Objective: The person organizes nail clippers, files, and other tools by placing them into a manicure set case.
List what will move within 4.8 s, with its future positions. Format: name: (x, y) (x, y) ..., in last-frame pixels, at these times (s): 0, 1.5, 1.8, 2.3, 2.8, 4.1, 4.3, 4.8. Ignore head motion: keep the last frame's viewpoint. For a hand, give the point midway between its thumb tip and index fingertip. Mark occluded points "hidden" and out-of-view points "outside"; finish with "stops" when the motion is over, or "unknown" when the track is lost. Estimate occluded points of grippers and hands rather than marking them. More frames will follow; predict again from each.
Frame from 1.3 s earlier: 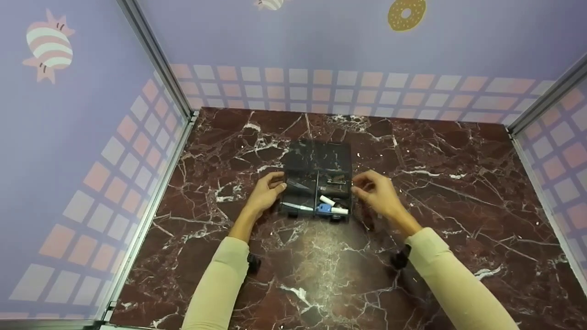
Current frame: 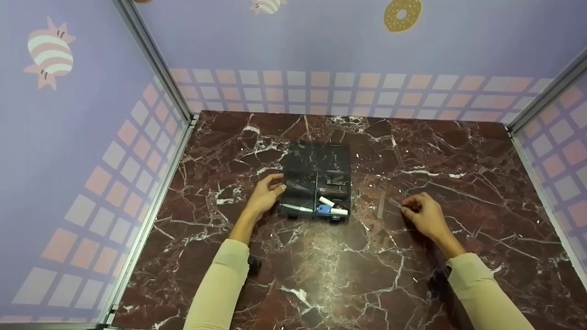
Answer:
slim metal manicure tool: (395, 204) (385, 191) (361, 185) (331, 176) (309, 173) (300, 186) stops
right hand: (399, 203) (387, 191) (364, 184) (335, 176) (313, 173) (306, 180) (316, 181) (353, 185)

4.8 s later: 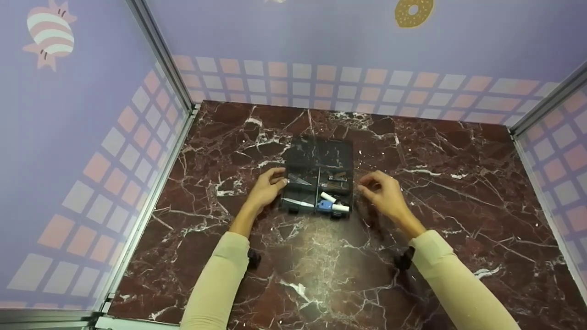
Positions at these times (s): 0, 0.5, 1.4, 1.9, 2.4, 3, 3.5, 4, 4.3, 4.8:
flat silver metal tweezers: (383, 202) (383, 202) (380, 196) (380, 196) (379, 194) (343, 183) (315, 175) (300, 170) (299, 171) (303, 180)
right hand: (356, 182) (382, 192) (385, 197) (385, 197) (383, 195) (346, 183) (318, 174) (302, 170) (301, 170) (306, 174)

